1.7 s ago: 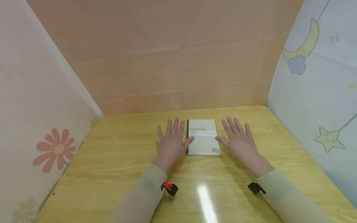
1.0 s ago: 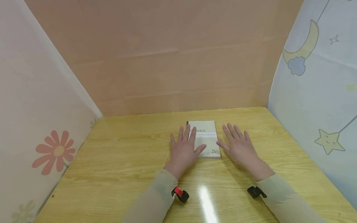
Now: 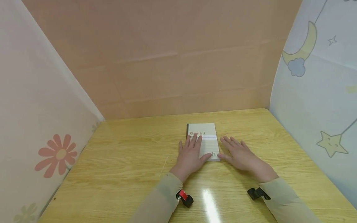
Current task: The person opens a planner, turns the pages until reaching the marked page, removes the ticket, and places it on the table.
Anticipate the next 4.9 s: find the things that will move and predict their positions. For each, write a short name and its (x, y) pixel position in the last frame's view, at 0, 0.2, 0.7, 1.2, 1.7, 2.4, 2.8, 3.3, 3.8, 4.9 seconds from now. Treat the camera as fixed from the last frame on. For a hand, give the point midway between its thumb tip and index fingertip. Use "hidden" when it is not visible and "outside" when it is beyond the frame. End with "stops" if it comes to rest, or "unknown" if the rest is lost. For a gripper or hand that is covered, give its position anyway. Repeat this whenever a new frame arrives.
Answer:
cream-covered planner notebook: (204, 142) (204, 142) (204, 142) (204, 142) (203, 142) (204, 142) (203, 141) (201, 141) (198, 140) (186, 136)

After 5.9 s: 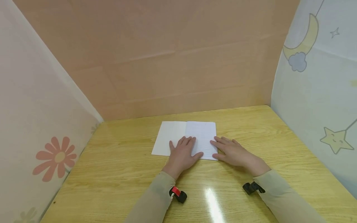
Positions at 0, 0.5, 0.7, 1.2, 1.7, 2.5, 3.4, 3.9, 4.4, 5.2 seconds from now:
left hand: (202, 146) (198, 144) (196, 141) (192, 141) (183, 135) (198, 142) (201, 146) (196, 142) (190, 136) (180, 146)

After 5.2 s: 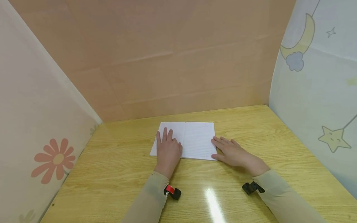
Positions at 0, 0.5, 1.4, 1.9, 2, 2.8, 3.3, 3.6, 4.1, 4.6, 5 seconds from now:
left hand: (178, 146) (186, 141) (200, 147) (198, 145) (197, 143) (186, 138) (181, 147) (187, 145) (199, 145) (201, 147) (201, 148)

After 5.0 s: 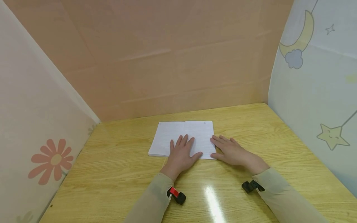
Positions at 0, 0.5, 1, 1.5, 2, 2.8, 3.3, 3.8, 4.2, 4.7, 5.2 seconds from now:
left hand: (200, 147) (199, 145) (196, 142) (191, 136) (185, 140) (177, 135) (171, 137) (184, 142) (187, 146) (186, 147) unknown

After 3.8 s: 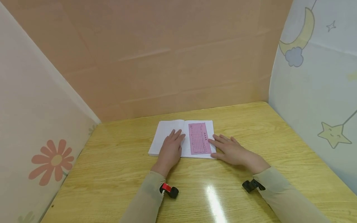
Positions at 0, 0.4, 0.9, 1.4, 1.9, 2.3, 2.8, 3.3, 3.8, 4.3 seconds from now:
pink paper ticket: (199, 138) (199, 138) (199, 138) (199, 138) (190, 141) (194, 140) (197, 138) (213, 133) (224, 136) (225, 139)
right hand: (213, 149) (214, 149) (215, 145) (212, 136) (210, 137) (212, 139) (215, 135) (230, 131) (243, 134) (243, 138)

